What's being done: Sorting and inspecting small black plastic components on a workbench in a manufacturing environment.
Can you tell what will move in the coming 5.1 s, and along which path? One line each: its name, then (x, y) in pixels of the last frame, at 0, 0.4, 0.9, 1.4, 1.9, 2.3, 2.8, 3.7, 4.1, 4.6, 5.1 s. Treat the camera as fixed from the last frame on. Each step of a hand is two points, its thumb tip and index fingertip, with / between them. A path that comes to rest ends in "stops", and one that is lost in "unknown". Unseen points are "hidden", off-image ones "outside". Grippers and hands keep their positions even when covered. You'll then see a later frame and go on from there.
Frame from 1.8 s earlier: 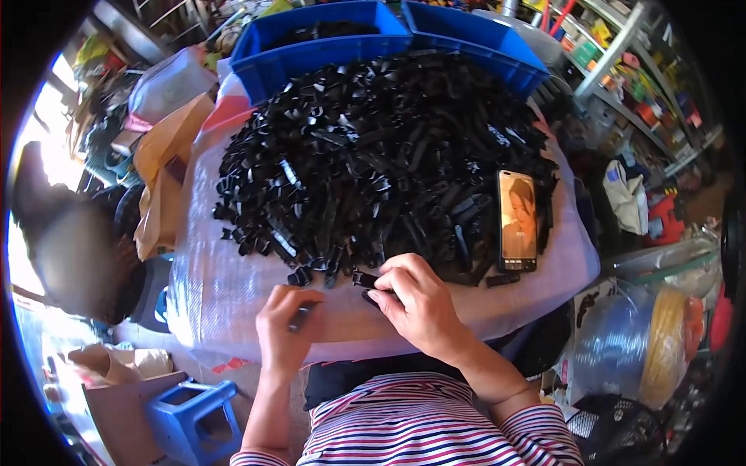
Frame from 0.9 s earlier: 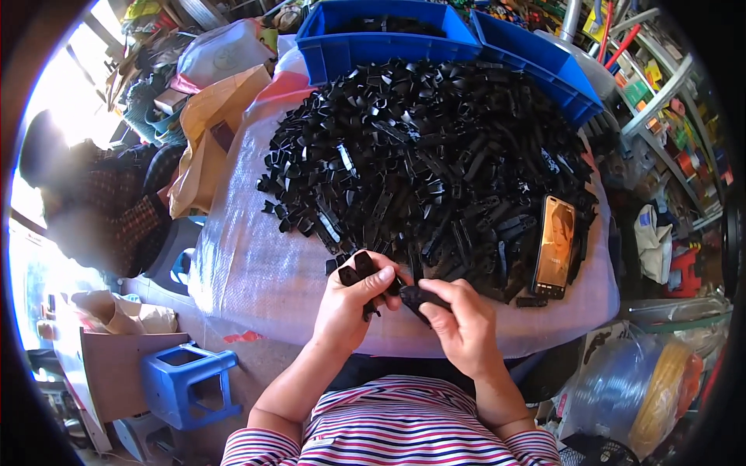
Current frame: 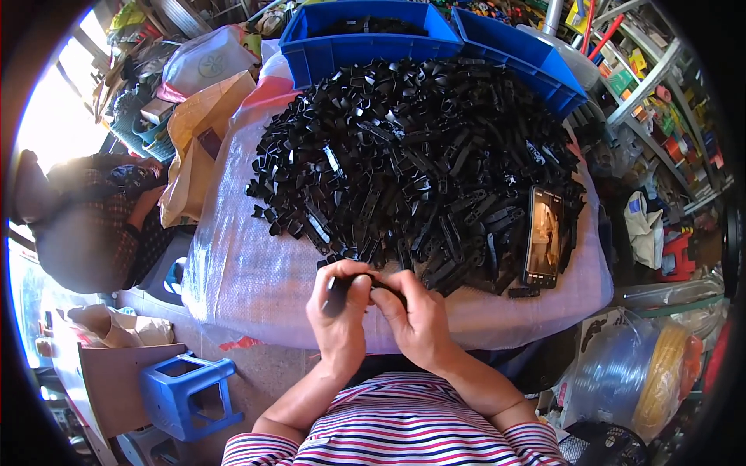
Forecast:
bunch of black plastic clips: (338, 295) (336, 94) hidden hidden hidden hidden hidden hidden hidden hidden hidden
long black plastic piece: hidden hidden (463, 282) (436, 286) (411, 302) (421, 285) (415, 292) (267, 233) (294, 235) (277, 242) (269, 280)
small black plastic cap: hidden hidden hidden (330, 264) (385, 263) (398, 274) (394, 282) hidden hidden hidden hidden
long black plastic piece: hidden (408, 308) (408, 308) (408, 308) (408, 308) (408, 308) (408, 308) (408, 308) (408, 308) (391, 299) (397, 295)
left hand: (363, 279)/(357, 267) (316, 45)/(330, 57) (307, 233)/(303, 224) (316, 266)/(320, 254) (375, 256)/(382, 246) (385, 266)/(391, 264) (388, 273)/(396, 271) (274, 228)/(265, 225) (294, 245)/(287, 226) (280, 251)/(277, 228) (283, 270)/(284, 256)
right hand: (374, 292)/(382, 283) (441, 250)/(446, 221) (445, 292)/(467, 266) (430, 290)/(444, 280) (402, 313)/(413, 291) (415, 295)/(422, 274) (420, 295)/(423, 289) (416, 162)/(422, 150) (460, 260)/(465, 252) (397, 313)/(394, 300) (399, 315)/(392, 295)

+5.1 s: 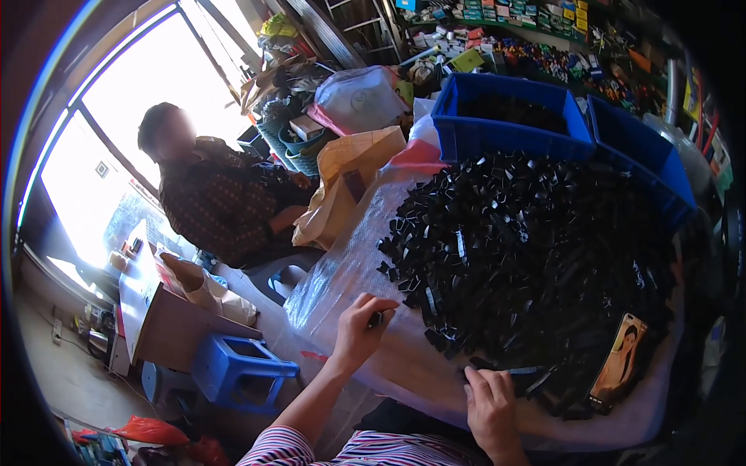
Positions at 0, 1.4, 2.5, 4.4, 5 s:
long black plastic piece: (374, 319) (440, 360) (374, 286) (428, 342) (387, 269)
long black plastic piece: hidden hidden (509, 377) (471, 357) hidden
left hand: (389, 316)/(396, 306) (468, 358)/(473, 353) (398, 301)/(400, 290) (462, 346)/(472, 335) (398, 274)/(390, 265)
right hand: (469, 390)/(471, 371) (479, 368)/(487, 369) (506, 379)/(517, 369) (467, 353)/(482, 351) (555, 309)/(558, 304)

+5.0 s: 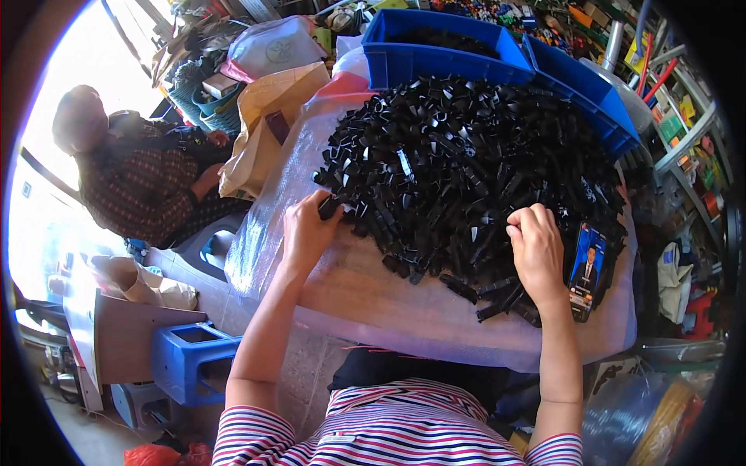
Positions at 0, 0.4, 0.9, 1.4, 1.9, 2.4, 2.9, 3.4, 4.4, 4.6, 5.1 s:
long black plastic piece: (328, 207) (315, 215) (385, 265) (386, 278) (413, 243) hidden hidden hidden hidden hidden hidden
long black plastic piece: hidden (473, 293) (462, 294) (458, 290) hidden hidden hidden hidden hidden hidden hidden
long black plastic piece: hidden hidden hidden hidden hidden hidden hidden (483, 286) (477, 289) (472, 286) (321, 235)
left hand: (341, 210)/(331, 202) (359, 218)/(355, 215) (443, 274)/(435, 265) (438, 273)/(431, 266) (413, 217)/(427, 204) (433, 36)/(429, 21) (339, 222)/(339, 213) (472, 278)/(485, 273) (464, 259)/(466, 264) (471, 273)/(469, 271) (334, 223)/(343, 220)
right hand: (516, 225)/(519, 218) (466, 307)/(471, 283) (469, 304)/(465, 291) (462, 299)/(463, 288) (446, 261)/(448, 221) (517, 188)/(513, 180) (516, 195)/(515, 189) (477, 299)/(487, 290) (481, 297)/(483, 288) (473, 291)/(475, 289) (516, 180)/(511, 179)

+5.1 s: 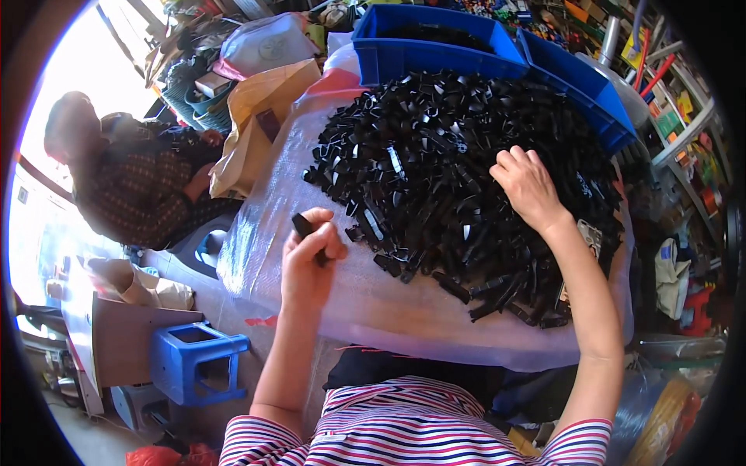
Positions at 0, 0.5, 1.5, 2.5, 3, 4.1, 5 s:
long black plastic piece: (309, 236) (344, 217) (403, 236) (294, 222) (337, 220) (366, 209) (390, 239)
long black plastic piece: hidden (511, 245) (462, 278) (308, 226) hidden (383, 205) (406, 236)
left hand: (321, 224)/(330, 221) (346, 221)/(351, 204) (436, 248)/(440, 241) (305, 229)/(310, 209) (343, 220)/(340, 204) (405, 220)/(406, 208) (427, 251)/(427, 244)
right hand: (507, 175)/(502, 175) (509, 243)/(503, 230) (461, 287)/(468, 270) (369, 223)/(373, 199) (385, 222)/(386, 218) (428, 371)/(424, 355) (456, 394)/(460, 383)

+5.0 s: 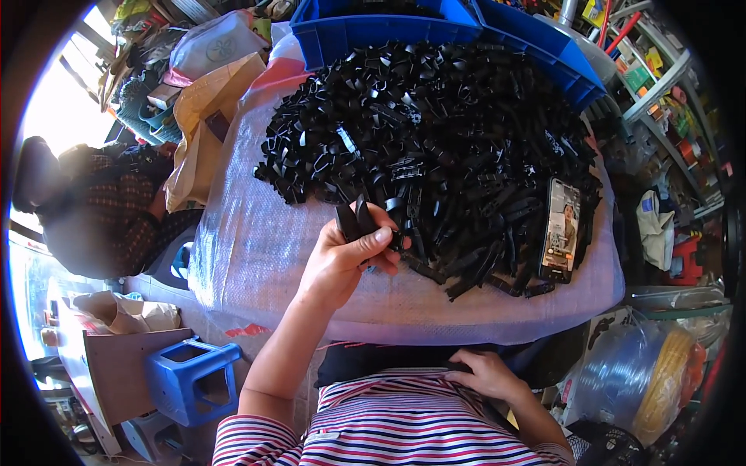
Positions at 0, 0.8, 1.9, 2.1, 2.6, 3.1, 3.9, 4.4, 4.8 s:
long black plastic piece: (349, 225) (383, 247) hidden hidden hidden hidden hidden hidden hidden
long black plastic piece: (366, 219) (404, 238) hidden hidden hidden hidden hidden hidden hidden
long black plastic piece: hidden hidden hidden hidden (471, 146) (476, 195) (454, 223) (450, 236) (430, 235)
left hand: (391, 232)/(391, 225) (428, 255)/(424, 247) (314, 65)/(306, 61) (314, 145)/(302, 139) (302, 142)/(294, 137) (313, 151)/(316, 140) (415, 192)/(427, 207) (430, 209)/(433, 212) (421, 223)/(423, 217)
right hand: (450, 375)/(452, 363) (454, 286)/(455, 274) (438, 155)/(440, 134) (440, 158)/(446, 140) (462, 165)/(461, 135) (481, 204)/(477, 187) (447, 243)/(454, 207) (461, 251)/(457, 238) (435, 240)/(438, 238)

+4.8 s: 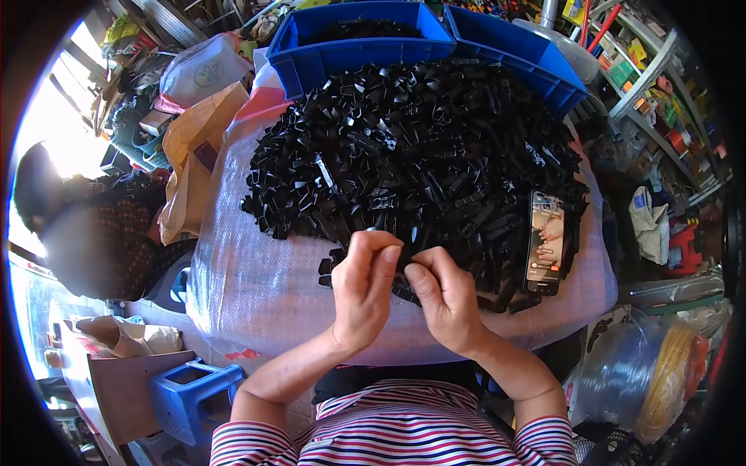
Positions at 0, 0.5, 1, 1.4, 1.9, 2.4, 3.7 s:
long black plastic piece: (404, 263) (305, 247) (341, 256) (334, 247) (335, 248) (347, 275) (254, 223)
long black plastic piece: hidden hidden (417, 230) (410, 246) (408, 260) (401, 265) hidden
left hand: (395, 252)/(397, 247) (298, 240)/(317, 228) (381, 246)/(386, 220) (371, 237)/(382, 225) (366, 234)/(380, 234) (379, 251)/(383, 247) (267, 222)/(258, 216)
right hand: (410, 268)/(414, 265) (428, 190)/(428, 156) (397, 238)/(403, 224) (404, 262)/(412, 237) (414, 271)/(418, 254) (406, 271)/(411, 262) (420, 214)/(408, 192)

